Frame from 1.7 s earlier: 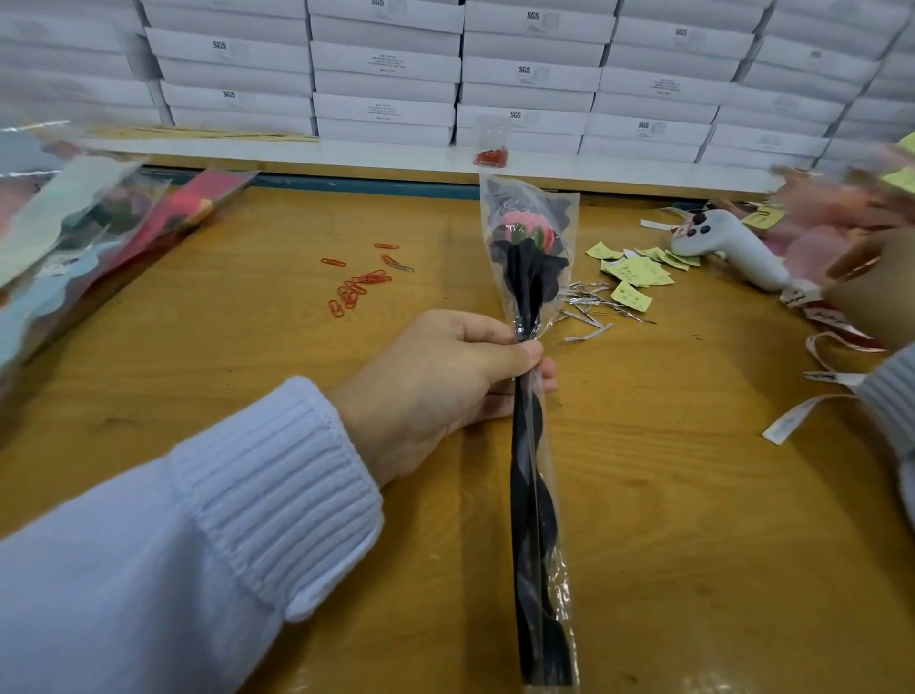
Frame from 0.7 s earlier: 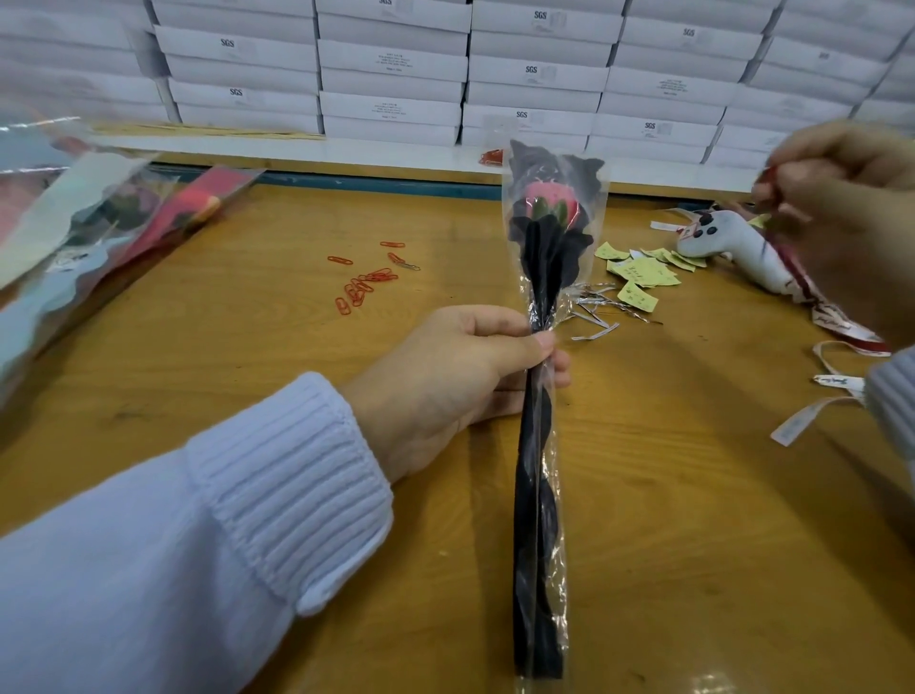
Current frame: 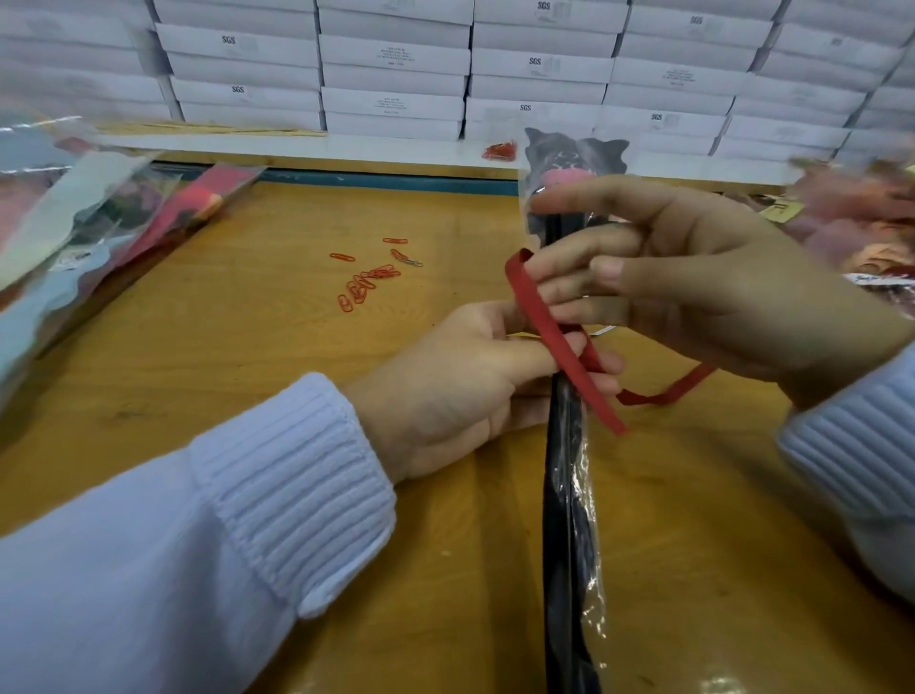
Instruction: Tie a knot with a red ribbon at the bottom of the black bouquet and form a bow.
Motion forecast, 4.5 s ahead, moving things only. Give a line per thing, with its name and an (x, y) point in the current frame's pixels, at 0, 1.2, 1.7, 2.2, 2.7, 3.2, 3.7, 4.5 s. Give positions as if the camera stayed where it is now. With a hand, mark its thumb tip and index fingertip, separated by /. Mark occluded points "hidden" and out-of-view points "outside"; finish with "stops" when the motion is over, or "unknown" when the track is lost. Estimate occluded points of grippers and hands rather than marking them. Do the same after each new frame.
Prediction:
pink rose bouquet in black wrap and clear sleeve: (566, 408) (495, 278) (556, 365) (567, 393) (564, 413) (559, 419) (562, 420) (511, 422)
red ribbon: (572, 358) (520, 282) (513, 421) (578, 328) (528, 398) (544, 391) (527, 360) (532, 356)
left hand: (589, 343)/(602, 328) (485, 218)/(491, 216) (569, 287)/(584, 310) (581, 347)/(586, 367) (579, 346)/(546, 397) (519, 360)/(518, 356) (523, 346)/(569, 348) (541, 332)/(550, 360)
right hand: (590, 281)/(533, 215) (584, 292)/(592, 304) (565, 301)/(564, 296) (576, 300)/(573, 327) (578, 378)/(566, 366) (585, 367)/(590, 389) (592, 408)/(578, 408) (542, 395)/(538, 392)

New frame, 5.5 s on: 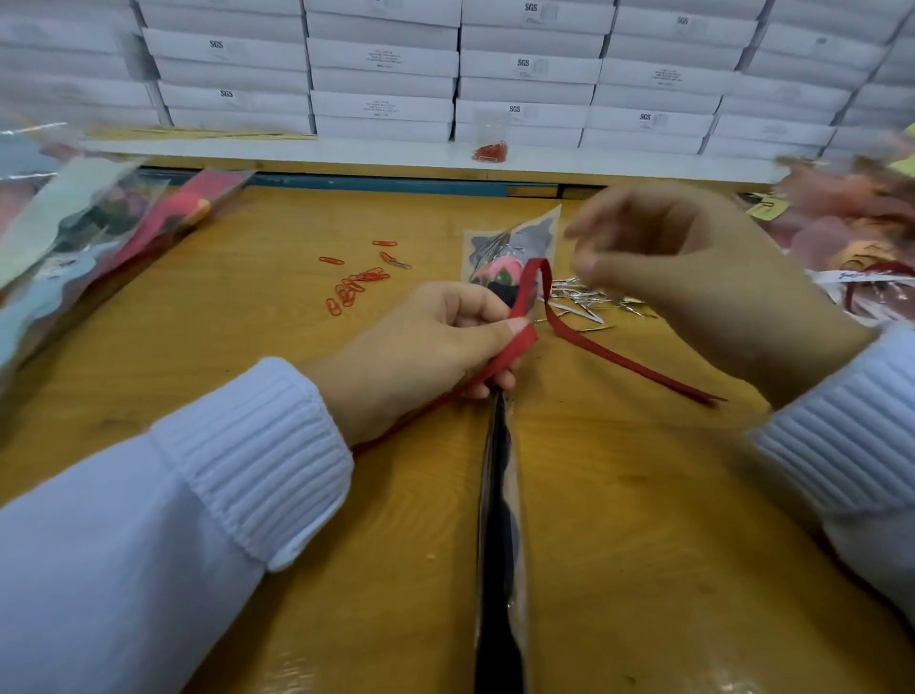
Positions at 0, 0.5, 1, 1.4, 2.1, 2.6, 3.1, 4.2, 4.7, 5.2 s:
pink rose bouquet in black wrap and clear sleeve: (499, 415) (505, 409) (501, 405) (505, 404) (523, 404) (519, 405) (506, 401) stops
red ribbon: (525, 329) (507, 325) (533, 313) (531, 315) (527, 309) (516, 300) (493, 312) (498, 329) (498, 332) (514, 334)
left hand: (527, 328)/(531, 349) (516, 319)/(527, 339) (527, 326)/(525, 340) (530, 324)/(528, 335) (540, 334)/(538, 337) (532, 324)/(540, 329) (519, 321)/(504, 308) (516, 326)/(522, 328) (501, 323)/(505, 323) (501, 323)/(500, 323)
right hand: (565, 268)/(560, 232) (513, 314)/(499, 314) (590, 261)/(595, 287) (550, 284)/(539, 292) (539, 280)/(535, 295) (533, 296)/(528, 301) (493, 367)/(504, 318) (504, 366)/(502, 352) (490, 353)/(498, 359) (528, 316)/(555, 335)

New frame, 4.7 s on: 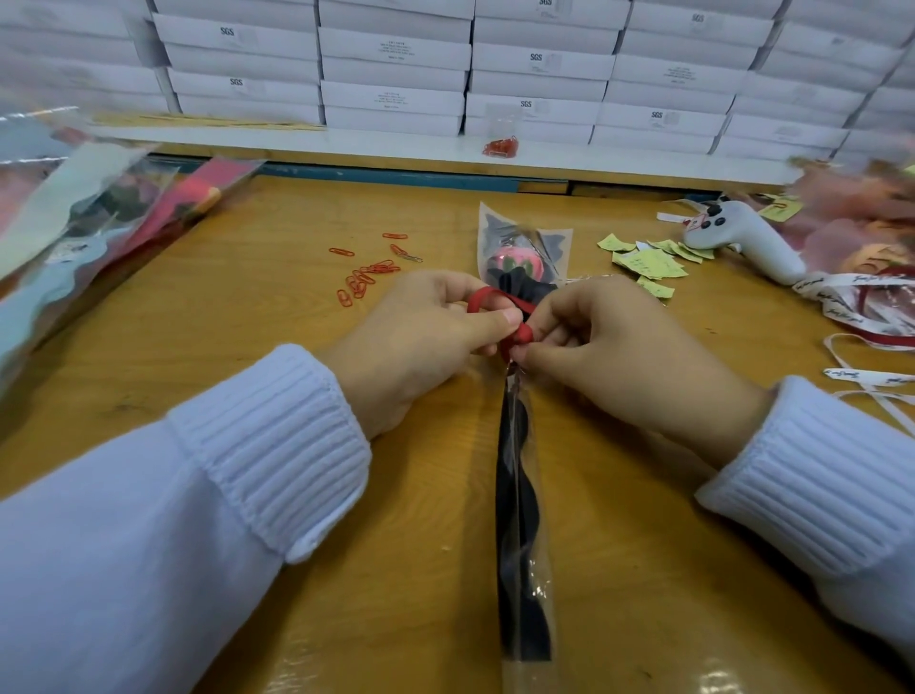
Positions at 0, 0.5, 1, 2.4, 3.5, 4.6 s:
pink rose bouquet in black wrap and clear sleeve: (513, 393) (513, 396) (500, 394) (535, 391) (522, 388) (516, 385)
red ribbon: (512, 326) (529, 329) (529, 338) (513, 341) (515, 357) (508, 349)
left hand: (516, 317)/(519, 318) (515, 317)/(515, 318) (518, 315)/(519, 317) (485, 337)/(483, 353) (514, 341)/(501, 357) (513, 293)/(517, 337)
right hand: (504, 348)/(511, 354) (544, 311)/(571, 331) (589, 261)/(592, 279) (538, 349)/(548, 367) (517, 361)/(524, 369) (521, 344)/(517, 360)

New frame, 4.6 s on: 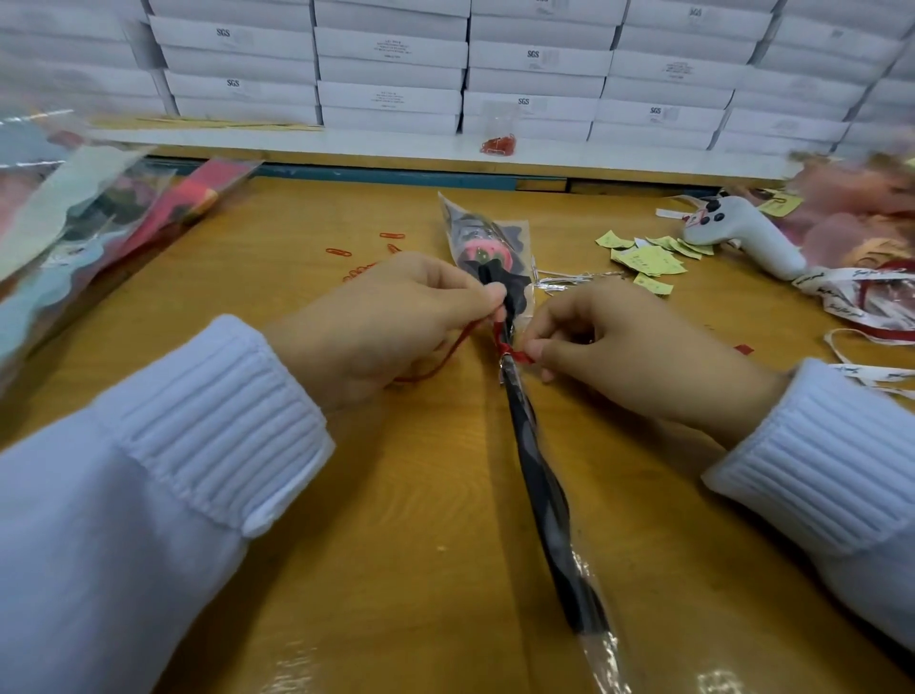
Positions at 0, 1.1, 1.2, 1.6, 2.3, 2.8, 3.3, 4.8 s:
pink rose bouquet in black wrap and clear sleeve: (513, 384) (484, 401) (491, 401) (521, 404) (517, 401) (520, 393) (502, 383) (524, 396)
red ribbon: (505, 348) (518, 341) (522, 343) (546, 340) (528, 358) (530, 338) (506, 333) (515, 347)
left hand: (509, 291)/(513, 336) (525, 332)/(536, 321) (529, 333)/(548, 336) (543, 354)/(558, 360) (526, 354)/(558, 351) (536, 339)/(537, 328) (512, 315)/(510, 318) (517, 313)/(534, 320)
right hand: (518, 343)/(514, 359) (521, 308)/(515, 310) (523, 296)/(519, 303) (529, 298)/(526, 300) (538, 353)/(515, 317) (519, 350)/(519, 353) (522, 365)/(511, 360) (497, 369)/(500, 347)

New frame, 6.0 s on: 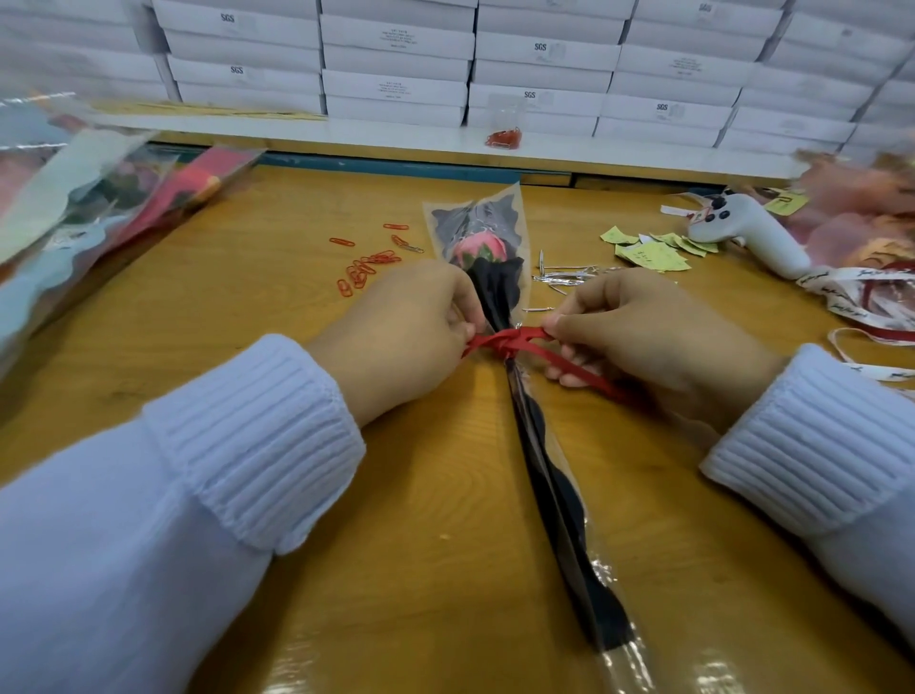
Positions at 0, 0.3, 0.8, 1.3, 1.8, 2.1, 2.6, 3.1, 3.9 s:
pink rose bouquet in black wrap and clear sleeve: (516, 379) (503, 374) (497, 372) (496, 373) (498, 370) (498, 370) (508, 371) (505, 371) (486, 376)
red ribbon: (509, 341) (501, 345) (500, 341) (512, 353) (495, 336) (497, 337) (504, 336) (507, 340) (490, 349)
left hand: (473, 319)/(495, 326) (427, 313)/(458, 310) (502, 293)/(506, 287) (522, 336)/(522, 342) (465, 287)/(483, 291) (477, 326)/(484, 324) (479, 337)/(498, 324) (495, 301)/(516, 326) (481, 306)/(485, 320)
right hand: (542, 326)/(541, 341) (555, 345)/(550, 362) (522, 335)/(527, 318) (554, 410)/(520, 325) (524, 326)/(534, 343) (515, 345)/(524, 360) (525, 325)/(524, 339) (523, 328)/(510, 333) (511, 351)/(502, 355)

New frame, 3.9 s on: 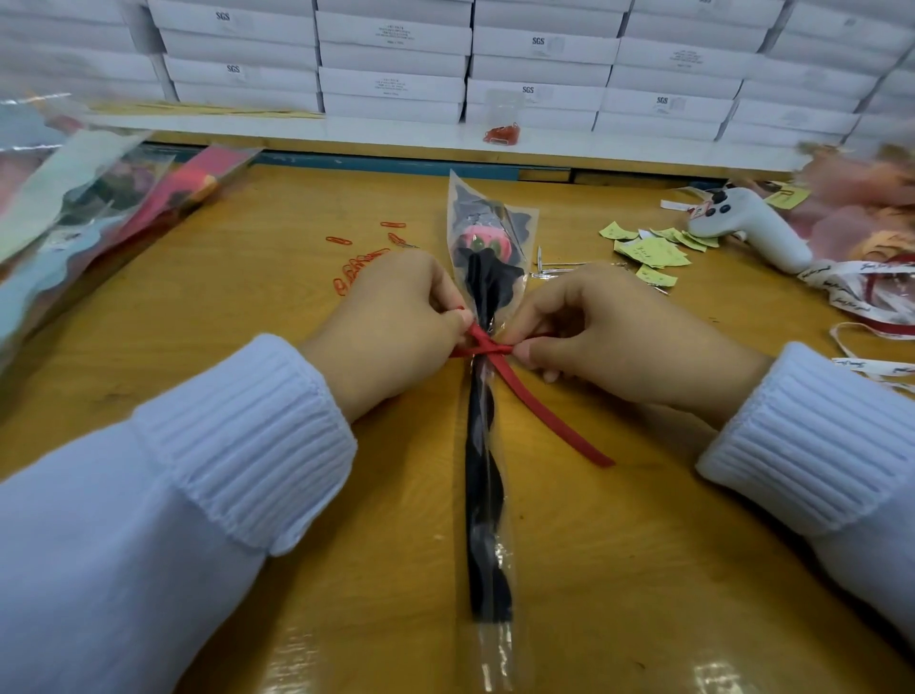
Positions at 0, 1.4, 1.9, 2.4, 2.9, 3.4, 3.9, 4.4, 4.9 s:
pink rose bouquet in black wrap and clear sleeve: (482, 375) (510, 358) (517, 366) (516, 373) (521, 371) (523, 380) (515, 367) (530, 368) (553, 362)
red ribbon: (486, 348) (504, 323) (508, 338) (507, 344) (506, 341) (517, 347) (512, 333) (524, 340) (544, 330)
left hand: (477, 304)/(480, 318) (503, 319)/(504, 301) (496, 311)/(503, 317) (512, 340)/(506, 336) (507, 325)/(513, 332) (517, 350)/(520, 356) (509, 317)/(506, 328) (515, 338)/(502, 302) (538, 336)/(525, 292)
right hand: (507, 349)/(498, 353) (511, 299)/(512, 268) (541, 353)/(514, 320) (520, 364)/(507, 330) (503, 336)/(509, 343) (507, 324)/(520, 342) (521, 317)/(531, 336) (515, 297)/(535, 310) (521, 317)/(533, 322)

